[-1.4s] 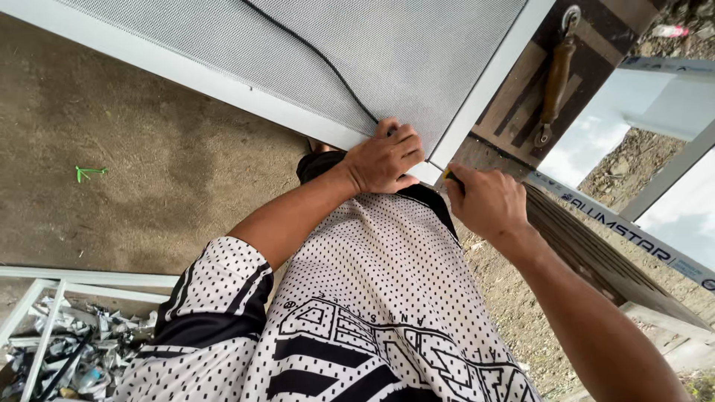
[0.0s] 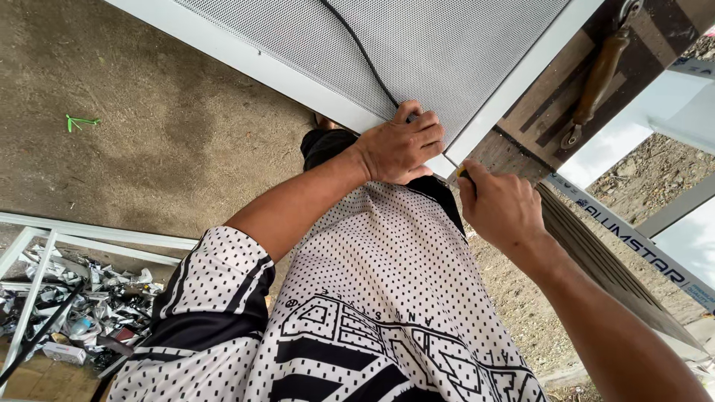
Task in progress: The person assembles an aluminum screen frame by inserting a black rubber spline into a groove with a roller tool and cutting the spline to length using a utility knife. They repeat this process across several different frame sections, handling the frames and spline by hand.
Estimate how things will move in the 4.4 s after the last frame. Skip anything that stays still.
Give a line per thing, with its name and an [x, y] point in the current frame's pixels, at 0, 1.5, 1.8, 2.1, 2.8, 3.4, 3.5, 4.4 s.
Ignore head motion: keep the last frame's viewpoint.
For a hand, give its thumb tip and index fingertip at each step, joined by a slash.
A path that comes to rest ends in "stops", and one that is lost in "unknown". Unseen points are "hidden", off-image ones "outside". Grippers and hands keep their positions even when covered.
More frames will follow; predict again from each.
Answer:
white aluminum mesh screen frame: [374, 56] [377, 27] [377, 32] [376, 31] [379, 35] [381, 39] [388, 44] [377, 30]
black rubber spline: [360, 47] [348, 22] [346, 25] [341, 25] [346, 29] [353, 36] [359, 41] [346, 25]
right hand: [462, 180]/[466, 172] [463, 176]/[463, 166] [460, 175]/[462, 160] [455, 165]/[456, 167] [459, 171]/[459, 167] [453, 172]/[469, 171] [453, 174]/[472, 176] [460, 170]/[461, 168]

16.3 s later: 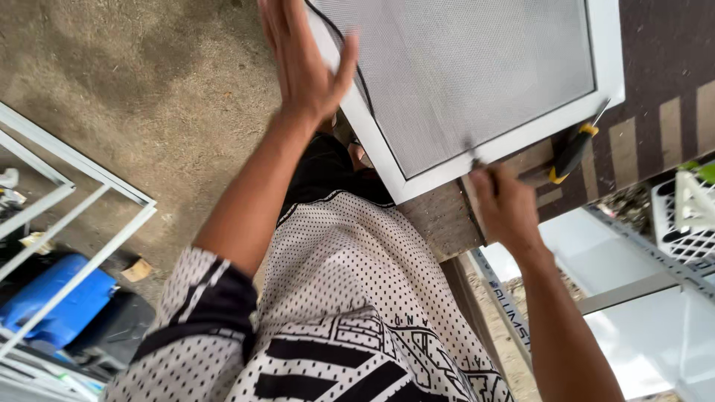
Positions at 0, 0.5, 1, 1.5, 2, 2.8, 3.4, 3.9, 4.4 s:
white aluminum mesh screen frame: [469, 67] [463, 95] [393, 34] [374, 37] [372, 46] [367, 43] [373, 31] [372, 47] [375, 47]
black and yellow screwdriver: [577, 147] [577, 147] [460, 194] [410, 215] [415, 194] [414, 198] [417, 186] [413, 186] [421, 188]
wooden-handled spline roller: [480, 176] [527, 168] stops
black rubber spline: [338, 36] outside stops
left hand: [361, 65]/[317, 6] [399, 198]/[394, 193] [388, 200]/[393, 204] [397, 199]/[389, 218] [403, 186]/[393, 209] [403, 192]/[393, 210] [408, 180]/[405, 206] [401, 183]/[396, 210] [408, 189]/[402, 211]
right hand: [482, 177]/[485, 180] [567, 156]/[596, 151] [459, 202]/[465, 198] [408, 216]/[414, 209] [416, 193]/[418, 188] [414, 199]/[413, 197] [417, 188]/[415, 195] [413, 187]/[414, 192] [417, 189]/[426, 185]

